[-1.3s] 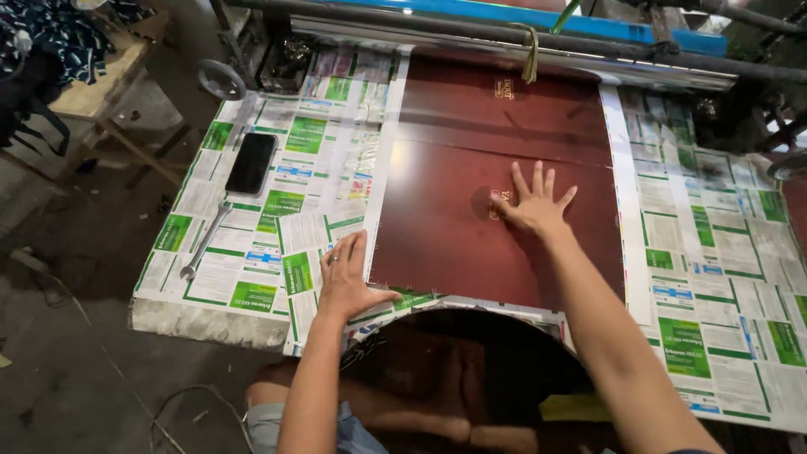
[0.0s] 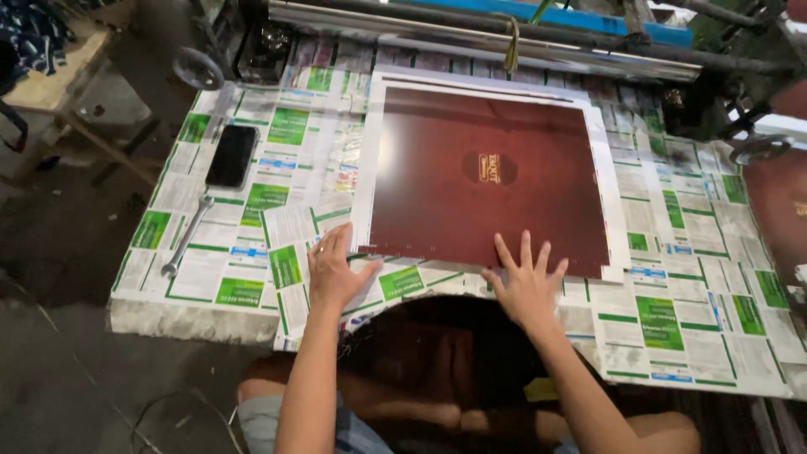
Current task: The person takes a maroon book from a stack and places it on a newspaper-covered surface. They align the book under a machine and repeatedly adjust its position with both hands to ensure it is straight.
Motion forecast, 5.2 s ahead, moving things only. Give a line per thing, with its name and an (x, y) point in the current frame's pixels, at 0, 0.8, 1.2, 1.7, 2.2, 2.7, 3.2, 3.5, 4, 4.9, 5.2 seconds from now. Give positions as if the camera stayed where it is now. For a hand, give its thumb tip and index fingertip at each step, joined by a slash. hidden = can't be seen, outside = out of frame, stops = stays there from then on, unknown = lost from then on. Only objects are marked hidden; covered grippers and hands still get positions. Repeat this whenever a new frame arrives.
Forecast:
maroon printed sheet with gold logo: (488, 174) (491, 116) (489, 105) (490, 73) (490, 73) hidden hidden hidden hidden hidden hidden
maroon printed sheet with gold logo: hidden (480, 213) (479, 203) (479, 192) (482, 185) (482, 188) (481, 183) (482, 183) (479, 190) stops
left hand: (378, 265)/(347, 225) (377, 263)/(350, 227) (375, 261)/(349, 225) (376, 260)/(348, 226) (377, 257)/(350, 226) (373, 257)/(346, 226) (373, 255)/(346, 225) (380, 261)/(348, 222) (440, 268)/(427, 227) (449, 272)/(435, 229) (450, 272)/(436, 230)
right hand: (483, 271)/(497, 233) (471, 205)/(494, 171) (471, 191)/(494, 156) (473, 198)/(499, 165) (515, 223)/(550, 184) (609, 246)/(633, 228) (605, 243)/(625, 219) (598, 244)/(620, 221) (471, 244)/(494, 211) (455, 255)/(482, 219) (456, 256)/(482, 221)

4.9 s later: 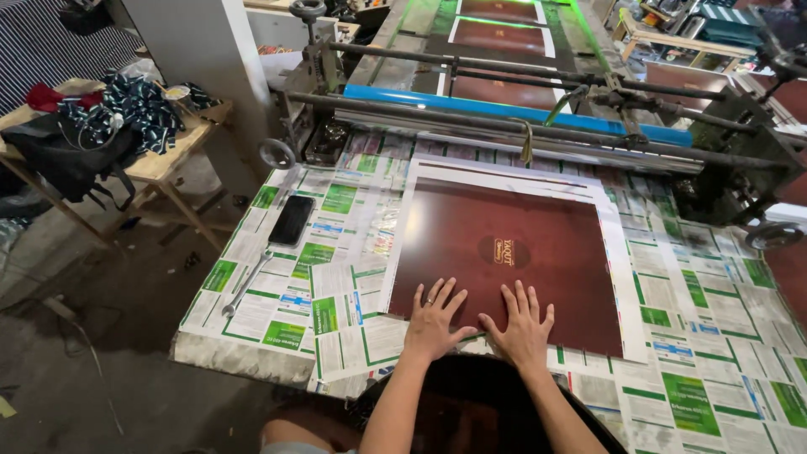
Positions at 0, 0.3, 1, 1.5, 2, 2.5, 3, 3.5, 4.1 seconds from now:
left hand: (475, 332)/(463, 291) (476, 332)/(464, 292) (476, 335)/(465, 294) (477, 334)/(466, 293) (473, 333)/(462, 293) (475, 340)/(463, 300) (425, 340)/(403, 307) (393, 367)/(364, 331) (379, 344)/(366, 326)
right hand: (481, 317)/(506, 285) (482, 318)/(506, 287) (479, 319)/(506, 288) (483, 320)/(510, 289) (489, 315)/(513, 291) (526, 349)/(544, 320) (600, 395)/(632, 377) (597, 397)/(628, 379) (608, 404)/(643, 386)

